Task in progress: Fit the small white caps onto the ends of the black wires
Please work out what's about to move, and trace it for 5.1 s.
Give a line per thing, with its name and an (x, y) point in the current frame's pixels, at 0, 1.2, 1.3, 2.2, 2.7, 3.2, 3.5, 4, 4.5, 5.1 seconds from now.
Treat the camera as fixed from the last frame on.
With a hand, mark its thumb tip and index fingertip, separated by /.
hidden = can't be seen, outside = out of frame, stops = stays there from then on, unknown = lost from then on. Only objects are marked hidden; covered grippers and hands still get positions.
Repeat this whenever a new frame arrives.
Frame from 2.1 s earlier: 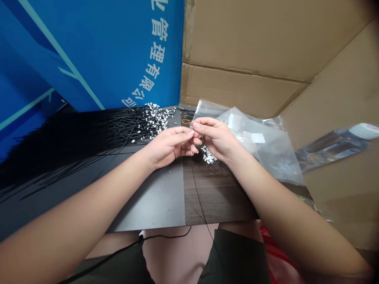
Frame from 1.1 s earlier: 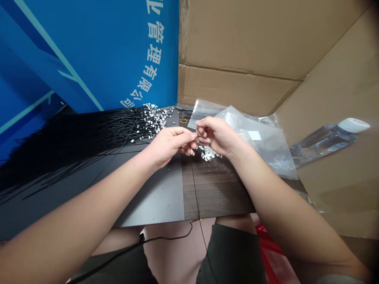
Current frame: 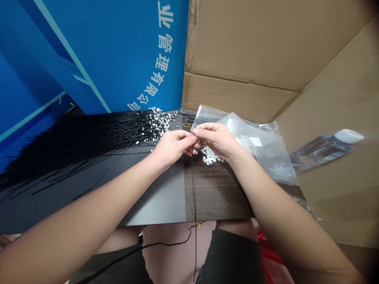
thin black wire: (194, 204) (205, 185) (204, 186) (199, 185) (197, 187) (196, 201) (195, 203) (196, 206) stops
small white cap: hidden hidden hidden hidden (197, 132) (191, 123) (193, 128) (190, 130) (189, 134) (189, 134)
left hand: (200, 137)/(197, 144) (202, 151)/(198, 152) (201, 150)/(198, 151) (204, 151)/(200, 151) (201, 135)/(195, 134) (195, 122)/(189, 121) (196, 127)/(191, 128) (194, 131)/(188, 137) (188, 134)/(184, 140) (192, 133)/(185, 140)
right hand: (193, 132)/(195, 135) (209, 119)/(210, 124) (207, 119)/(209, 125) (205, 118)/(208, 124) (204, 119)/(208, 124) (197, 125)/(198, 130) (194, 128)/(195, 132) (193, 132)/(193, 135) (191, 136)/(192, 139) (190, 136)/(192, 139)

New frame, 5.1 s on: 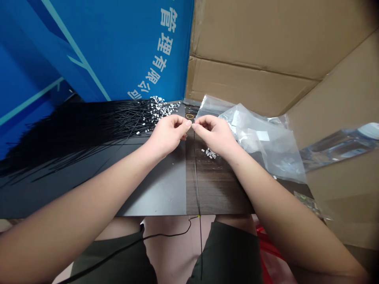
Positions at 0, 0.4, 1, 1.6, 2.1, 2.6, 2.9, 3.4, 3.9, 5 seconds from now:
thin black wire: (198, 201) (198, 202) (199, 204) (199, 202) (200, 202) (201, 202) (201, 202) (200, 198) (201, 197) (206, 198)
left hand: (194, 123)/(188, 131) (192, 126)/(188, 131) (189, 130)/(187, 133) (192, 128)/(189, 132) (192, 128)/(190, 130) (195, 128)/(190, 131) (193, 129)/(190, 131) (190, 123)/(185, 125) stops

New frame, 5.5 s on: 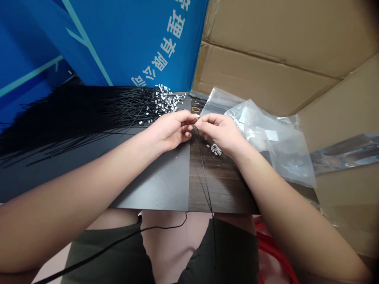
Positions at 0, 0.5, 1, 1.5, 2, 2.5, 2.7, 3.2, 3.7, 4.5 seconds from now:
left hand: (197, 118)/(192, 119) (197, 118)/(193, 120) (198, 117)/(195, 117) (200, 116)/(196, 118) (200, 116)/(195, 118) (199, 117)/(195, 119) (199, 117)/(195, 121) (199, 116)/(194, 118) (199, 104)/(197, 112) (201, 115)/(195, 121)

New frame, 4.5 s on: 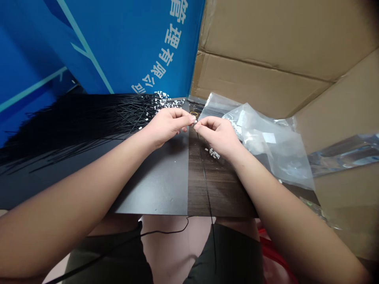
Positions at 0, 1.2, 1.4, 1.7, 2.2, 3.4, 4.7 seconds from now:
small white cap: (195, 121) (196, 121) (196, 121) (195, 122) (196, 123) (195, 127) (194, 132)
left hand: (198, 120)/(193, 125) (199, 123)/(193, 126) (199, 123)/(192, 127) (199, 125)/(192, 128) (199, 125)/(193, 128) (199, 129)/(192, 133) (197, 135)/(191, 138)
right hand: (194, 127)/(197, 133) (195, 127)/(198, 133) (195, 128)/(198, 133) (195, 129)/(198, 135) (195, 129)/(198, 134) (195, 133)/(198, 136) (194, 139)/(196, 142)

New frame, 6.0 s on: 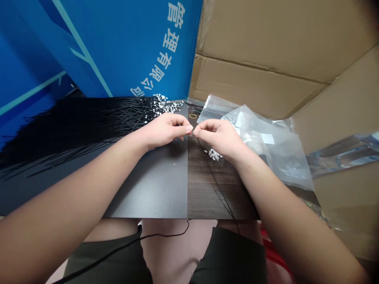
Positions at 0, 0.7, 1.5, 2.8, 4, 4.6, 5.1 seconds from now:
thin black wire: (221, 192) (222, 193) (199, 199) (189, 197) (186, 197) (181, 200) (179, 198)
small white cap: (193, 130) (192, 130) (195, 122) stops
left hand: (196, 132)/(188, 137) (194, 131)/(188, 136) (197, 126)/(191, 133) stops
right hand: (194, 133)/(195, 137) (193, 131)/(195, 136) (198, 125)/(196, 126) stops

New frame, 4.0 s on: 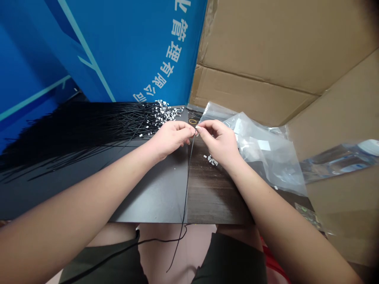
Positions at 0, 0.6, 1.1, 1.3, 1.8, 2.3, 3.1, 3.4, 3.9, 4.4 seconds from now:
thin black wire: (186, 201) (181, 205) (179, 203) (180, 202) (179, 204) (176, 204) (169, 204) (166, 200) (163, 196) (163, 196)

